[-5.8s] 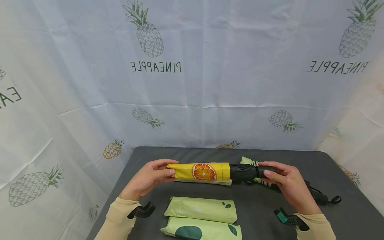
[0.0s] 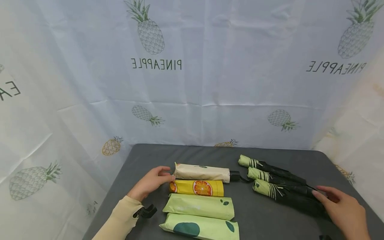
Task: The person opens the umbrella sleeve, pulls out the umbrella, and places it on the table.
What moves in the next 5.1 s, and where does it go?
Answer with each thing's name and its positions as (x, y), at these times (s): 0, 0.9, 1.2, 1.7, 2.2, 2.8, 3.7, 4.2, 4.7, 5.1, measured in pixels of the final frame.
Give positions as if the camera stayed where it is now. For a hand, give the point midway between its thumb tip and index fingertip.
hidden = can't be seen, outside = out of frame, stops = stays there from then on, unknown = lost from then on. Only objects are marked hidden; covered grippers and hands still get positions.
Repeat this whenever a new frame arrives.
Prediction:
cream umbrella sleeve: (202, 173) (202, 171) (202, 171) (199, 170) (199, 163) (200, 161) (198, 160) stops
slim black folding umbrella: (235, 176) (234, 173) (234, 173) (232, 173) (236, 165) (238, 163) stops
left hand: (172, 175) (177, 173) (177, 177) (178, 174) (177, 165) (179, 162) (176, 160) (176, 161) (174, 160) (173, 159)
right hand: (318, 192) (231, 176) (230, 176) (228, 177) (232, 165) (234, 162) (241, 158) (243, 158) stops

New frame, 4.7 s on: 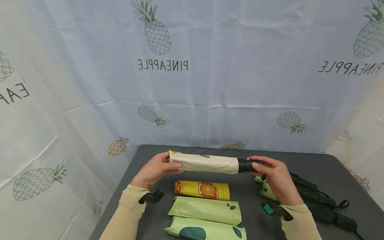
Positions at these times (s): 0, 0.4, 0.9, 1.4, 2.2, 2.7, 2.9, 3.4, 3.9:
slim black folding umbrella: (247, 165) (248, 165) (248, 164) (249, 164) (251, 164) (252, 164) (253, 164) (255, 163) (258, 165)
right hand: (253, 161) (254, 161) (257, 160) (260, 160) (266, 159) (269, 159) (270, 159) (275, 160) (283, 162)

